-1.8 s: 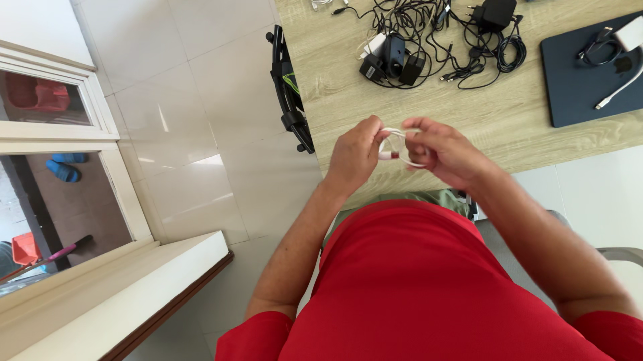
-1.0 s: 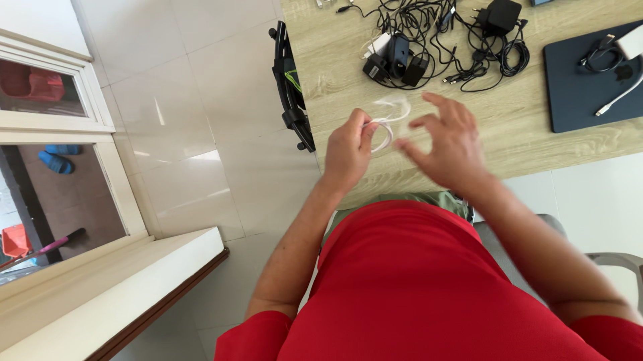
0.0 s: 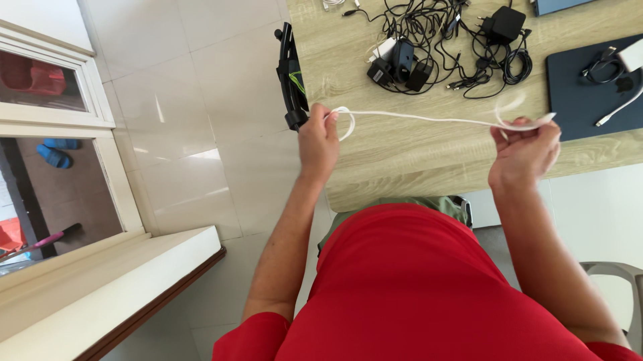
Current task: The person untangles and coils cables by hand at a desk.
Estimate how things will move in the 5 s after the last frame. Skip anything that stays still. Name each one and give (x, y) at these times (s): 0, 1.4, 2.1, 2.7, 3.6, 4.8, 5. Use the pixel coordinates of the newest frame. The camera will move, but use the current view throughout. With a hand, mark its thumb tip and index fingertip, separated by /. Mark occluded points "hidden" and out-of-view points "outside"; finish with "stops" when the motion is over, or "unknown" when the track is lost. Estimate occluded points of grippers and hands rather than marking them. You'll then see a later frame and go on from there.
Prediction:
white charging cable: (387, 118) (391, 128) (407, 132) (402, 137) (397, 128) (400, 141) (401, 139)
left hand: (333, 110)/(329, 115) (392, 132)/(389, 132) (389, 148)/(396, 145) (395, 149)/(407, 146) (387, 131)/(391, 132) (392, 135)/(395, 132) (392, 137)/(394, 132)
right hand: (544, 121)/(529, 121) (407, 123)/(402, 129) (423, 116)/(412, 123) (420, 121)/(411, 124) (413, 131)/(410, 128) (415, 134)/(413, 129) (410, 139)/(415, 133)

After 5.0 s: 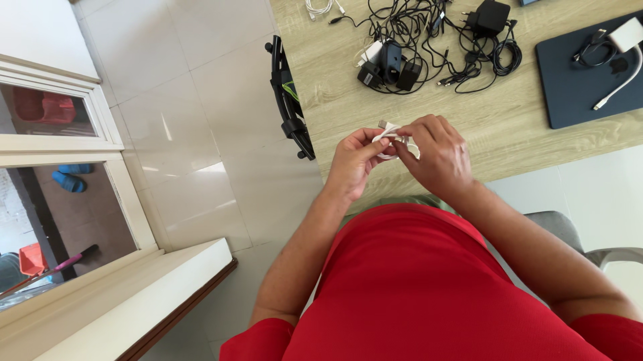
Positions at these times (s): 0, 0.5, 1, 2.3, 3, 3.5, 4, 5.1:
white charging cable: (392, 140) (384, 160) (383, 157) (376, 135) (371, 139) (377, 149) (390, 151) (391, 155)
left hand: (383, 139)/(385, 134) (395, 138)/(398, 143) (389, 137)/(389, 144) (352, 123)/(362, 133) (344, 122)/(352, 128) (365, 129)/(377, 132) (374, 143)/(378, 138) (391, 141)/(392, 140)
right hand: (400, 140)/(403, 133) (395, 148)/(401, 142) (403, 147)/(411, 159) (485, 98)/(465, 123) (514, 110)/(510, 132) (394, 141)/(392, 129) (394, 154)/(403, 135) (401, 149)/(415, 134)

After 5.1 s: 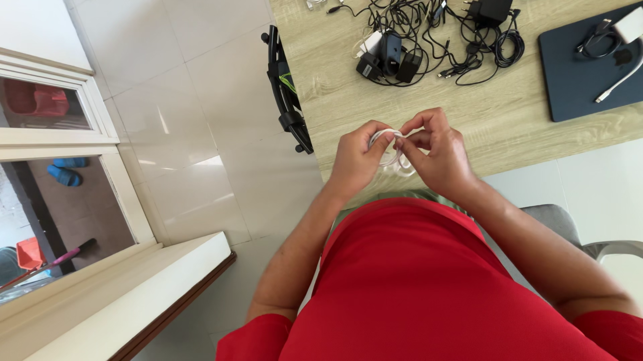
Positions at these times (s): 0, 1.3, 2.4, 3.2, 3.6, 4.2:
white charging cable: (391, 148) (389, 133) (376, 125) (352, 124) (363, 122) (383, 127)
left hand: (390, 135)/(391, 134) (383, 130)/(388, 136) (360, 112)/(358, 116) (332, 107)/(331, 106) (346, 110)/(347, 115) (376, 120)/(376, 124)
right hand: (401, 143)/(415, 127) (393, 136)/(396, 133) (426, 128)/(419, 136) (442, 149)/(429, 146) (407, 147)/(407, 129) (389, 137)/(393, 134)

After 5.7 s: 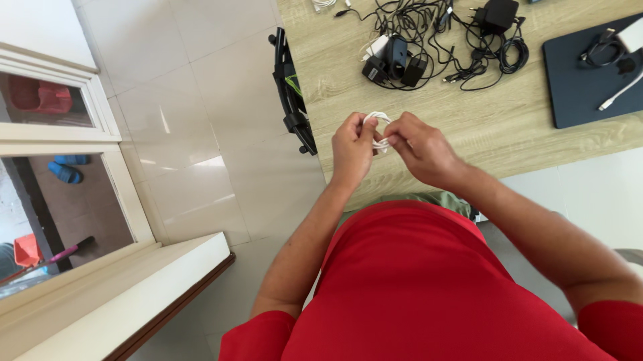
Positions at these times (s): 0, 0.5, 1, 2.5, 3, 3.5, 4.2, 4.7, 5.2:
white charging cable: (379, 131) (380, 117) (378, 121) (366, 115) (370, 116) (365, 117) (366, 120) (371, 116) (275, 95)
left hand: (373, 118)/(376, 126) (378, 123)/(375, 128) (367, 116)/(362, 124) (353, 106)/(348, 116) (361, 111)/(357, 123) (353, 108)/(353, 123) (350, 104)/(355, 114) (366, 106)/(370, 113) (241, 80)/(259, 91)
right hand: (389, 142)/(388, 138) (382, 136)/(390, 133) (403, 127)/(411, 121) (400, 143)/(397, 129) (405, 131)/(405, 129) (428, 137)/(420, 142) (440, 166)/(423, 165) (387, 166)/(381, 156) (422, 157)/(433, 141)

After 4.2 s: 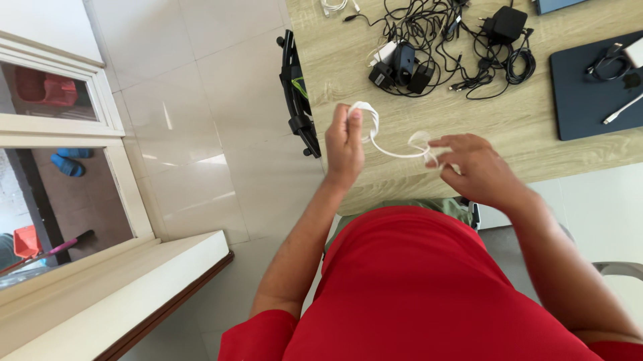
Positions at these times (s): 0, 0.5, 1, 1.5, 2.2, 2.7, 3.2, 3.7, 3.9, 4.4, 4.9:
white charging cable: (371, 125) (376, 122) (281, 97) (390, 120) (403, 137) (398, 126) (399, 136) (393, 137) (393, 140) (391, 147) (391, 138)
left hand: (355, 110)/(359, 119) (371, 112)/(374, 120) (249, 82)/(266, 93) (384, 109)/(388, 115) (394, 146)/(392, 143) (394, 132)/(383, 109) (392, 147)/(395, 139) (376, 135)/(382, 130) (382, 136)/(389, 130) (384, 132)/(389, 139) (390, 138)/(389, 132)
right hand: (442, 173)/(425, 172) (390, 171)/(384, 161) (423, 164)/(435, 149) (393, 117)/(389, 118) (405, 134)/(400, 108) (402, 133)/(395, 131) (403, 129)/(403, 129) (399, 138)/(402, 134) (399, 141)/(406, 127) (394, 144)/(404, 139) (398, 143)/(403, 136)

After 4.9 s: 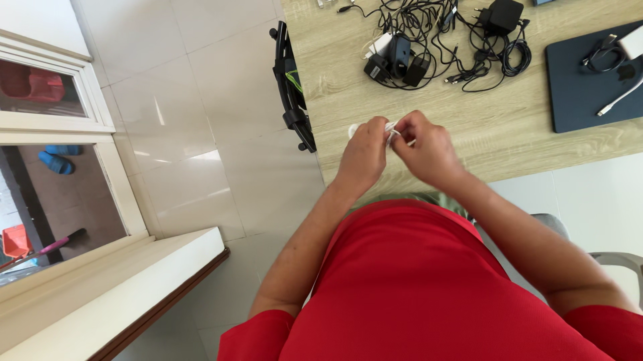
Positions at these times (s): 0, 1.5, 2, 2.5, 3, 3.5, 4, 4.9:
white charging cable: (388, 132) (383, 146) (398, 144) (404, 145) (398, 149) (408, 143) (427, 135) (448, 120)
left hand: (386, 133)/(385, 126) (387, 139)/(384, 137) (396, 140)/(394, 134) (390, 147)/(397, 125) (396, 139)/(397, 137) (402, 140)/(405, 133) (430, 135)/(430, 130) (430, 111)/(429, 106)
right hand: (394, 137)/(400, 130) (422, 125)/(421, 104) (400, 138)/(401, 129) (404, 142)/(404, 128) (409, 137)/(411, 136) (411, 143)/(414, 135) (441, 133)/(434, 138) (468, 114)/(461, 119)

